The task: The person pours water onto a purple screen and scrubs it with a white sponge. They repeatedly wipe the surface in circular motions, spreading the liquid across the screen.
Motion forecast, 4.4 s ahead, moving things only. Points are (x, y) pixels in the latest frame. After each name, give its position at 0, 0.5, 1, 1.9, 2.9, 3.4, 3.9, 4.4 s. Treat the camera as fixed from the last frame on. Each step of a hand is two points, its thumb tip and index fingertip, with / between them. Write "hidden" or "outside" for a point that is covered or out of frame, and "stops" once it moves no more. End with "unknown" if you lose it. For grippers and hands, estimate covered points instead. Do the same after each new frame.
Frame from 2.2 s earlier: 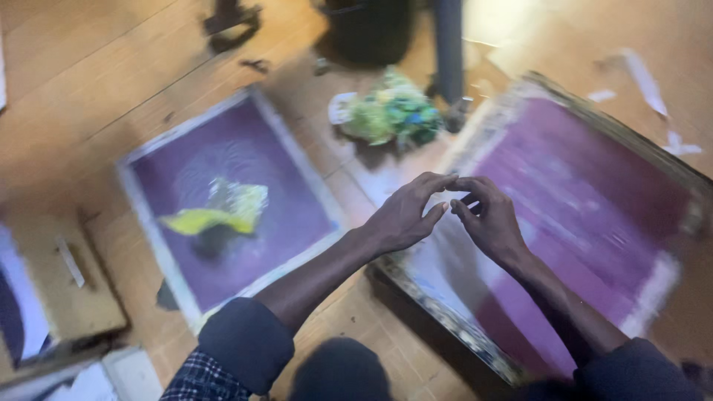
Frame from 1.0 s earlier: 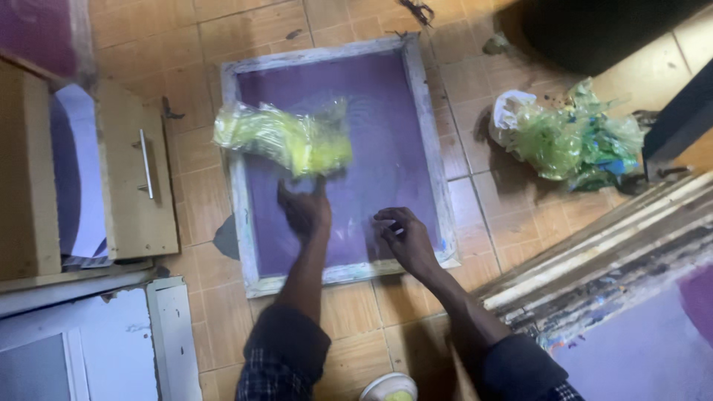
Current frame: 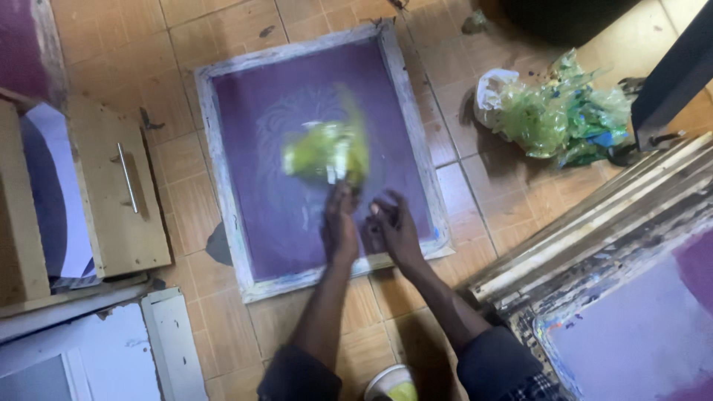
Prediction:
crumpled yellow plastic film: (329, 150) (430, 72) (417, 103) stops
purple printing screen with lion design: (319, 159) (319, 159) (319, 159) (332, 155) outside outside outside outside
left hand: (344, 192)/(347, 180) (390, 171)/(396, 151) (290, 217)/(278, 200) (213, 227)/(208, 231) (527, 189)/(507, 166) (600, 300)/(569, 246) (607, 284)/(548, 236) (680, 278)/(608, 238)
right hand: (372, 207)/(386, 189) (501, 125)/(488, 119) (417, 199)/(418, 190) (449, 206)/(475, 195) outside outside outside outside

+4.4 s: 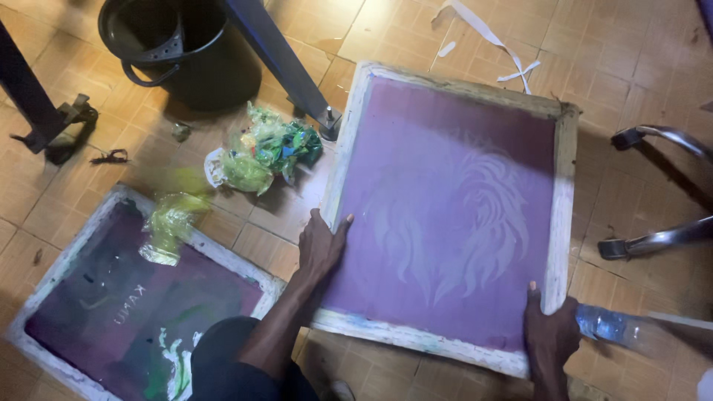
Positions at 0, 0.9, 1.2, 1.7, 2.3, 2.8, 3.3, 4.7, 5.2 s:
cut plastic bottle with blue label: (613, 326) (613, 326) (613, 326) (613, 326) (624, 319) (613, 311) (685, 287) (488, 244) (509, 259)
left hand: (350, 214)/(322, 214) (350, 209)/(322, 212) (351, 210)/(322, 201) (524, 270)/(524, 246) (611, 337)/(634, 330) (630, 334)/(632, 336) (708, 331)/outside (461, 306)/(446, 263) (458, 302)/(445, 258)
right hand: (534, 283)/(556, 306) (535, 285)/(558, 302) (535, 283)/(557, 300) (586, 296)/(606, 284) (688, 345)/(688, 338) (659, 341)/(679, 323) (644, 331)/outside (482, 278)/(514, 241) (489, 282)/(532, 251)

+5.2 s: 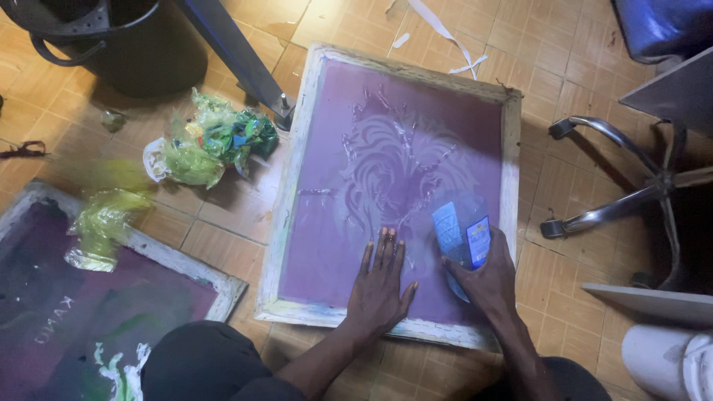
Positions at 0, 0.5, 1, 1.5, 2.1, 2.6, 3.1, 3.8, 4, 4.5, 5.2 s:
cut plastic bottle with blue label: (462, 239) (474, 240) (483, 241) (466, 282) (460, 288) (560, 275) (594, 284) (535, 276) (557, 276) (543, 276) (543, 276)
small flat white sponge: (509, 302) (509, 302) (509, 302) (509, 302) (509, 302) (509, 302) (509, 302) (509, 302) (509, 302) (530, 294) (573, 278)
left hand: (417, 282)/(403, 240) (417, 280)/(403, 239) (418, 280)/(405, 239) (415, 281)/(404, 244) (427, 288)/(431, 263) (535, 288)/(540, 257) (573, 283)/(585, 261) (538, 292)/(530, 255) (540, 300)/(536, 260) (531, 314)/(534, 301) (502, 284)/(526, 271)
right hand: (445, 260)/(482, 228) (456, 255)/(491, 232) (468, 261)/(500, 242) (448, 297)/(483, 274) (437, 304)/(472, 279) (521, 295)/(562, 264) (563, 287)/(594, 286) (509, 275)/(519, 271) (522, 288)/(515, 286) (502, 306)/(508, 307) (579, 283)/(591, 282)

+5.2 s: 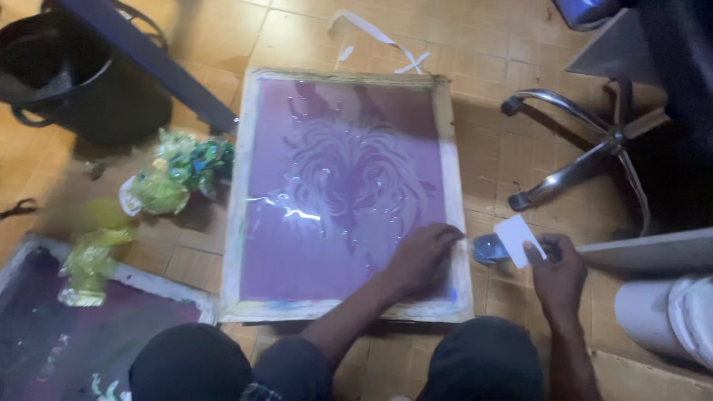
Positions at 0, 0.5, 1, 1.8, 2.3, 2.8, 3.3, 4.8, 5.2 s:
small flat white sponge: (517, 239) (373, 226) (357, 180) (388, 160) (333, 180) (394, 129) (344, 156) (405, 125) (332, 133)
left hand: (445, 255)/(464, 238) (360, 289)/(350, 252) (359, 295)/(349, 258) (359, 277)/(349, 248) (360, 271)/(351, 239) (361, 271)/(353, 243) (361, 273)/(351, 242) (270, 195)/(257, 173) (269, 195)/(257, 173)
right hand: (527, 243)/(539, 241) (398, 233)/(393, 231) (366, 192)/(367, 187) (400, 177)/(394, 164) (348, 197)/(340, 182) (409, 146)/(399, 131) (365, 171)/(350, 157) (404, 137)/(404, 125) (346, 150)/(336, 140)

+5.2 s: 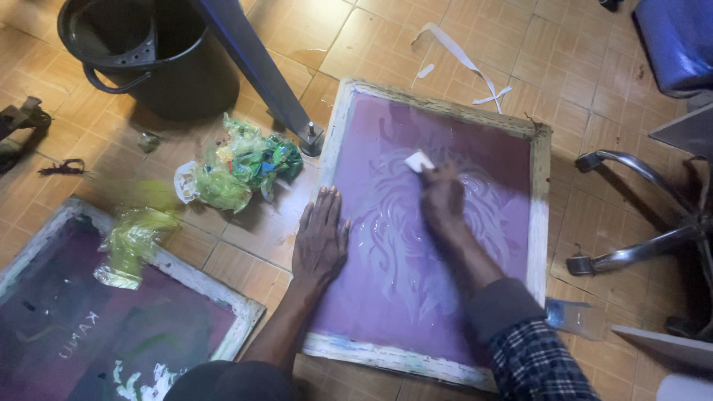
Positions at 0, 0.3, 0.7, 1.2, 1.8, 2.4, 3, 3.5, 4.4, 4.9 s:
small flat white sponge: (419, 163) (420, 163) (430, 120) (366, 171) (382, 179) (500, 174) (470, 145) (381, 139) (438, 135) (527, 153)
right hand: (428, 183)/(419, 169) (433, 168)/(428, 167) (434, 131)/(431, 135) (374, 185)/(370, 183) (389, 188)/(395, 185) (501, 184)/(510, 182) (459, 158)/(463, 161) (387, 150)/(387, 155) (435, 138)/(451, 141) (528, 161)/(534, 163)

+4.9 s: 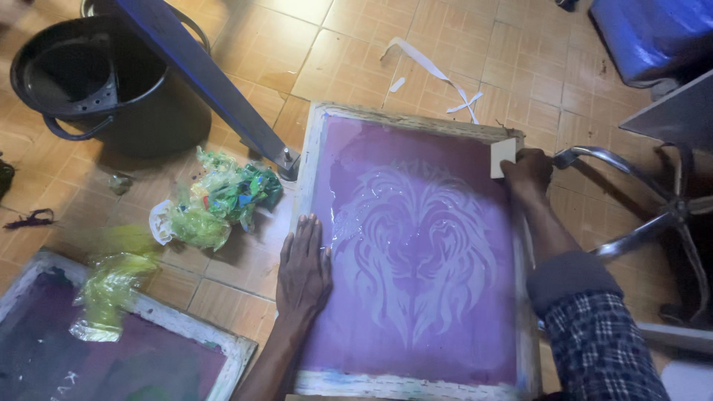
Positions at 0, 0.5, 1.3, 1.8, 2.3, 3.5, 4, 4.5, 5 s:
small flat white sponge: (504, 157) (503, 149) (354, 238) (358, 202) (376, 139) (328, 149) (414, 145) (329, 167) (375, 184)
right hand: (505, 165)/(511, 166) (502, 165)/(503, 166) (367, 258)/(363, 257) (370, 203)/(368, 198) (376, 147)/(382, 138) (337, 158)/(333, 159) (418, 159)/(413, 144) (333, 173)/(334, 175) (370, 186)/(368, 180)

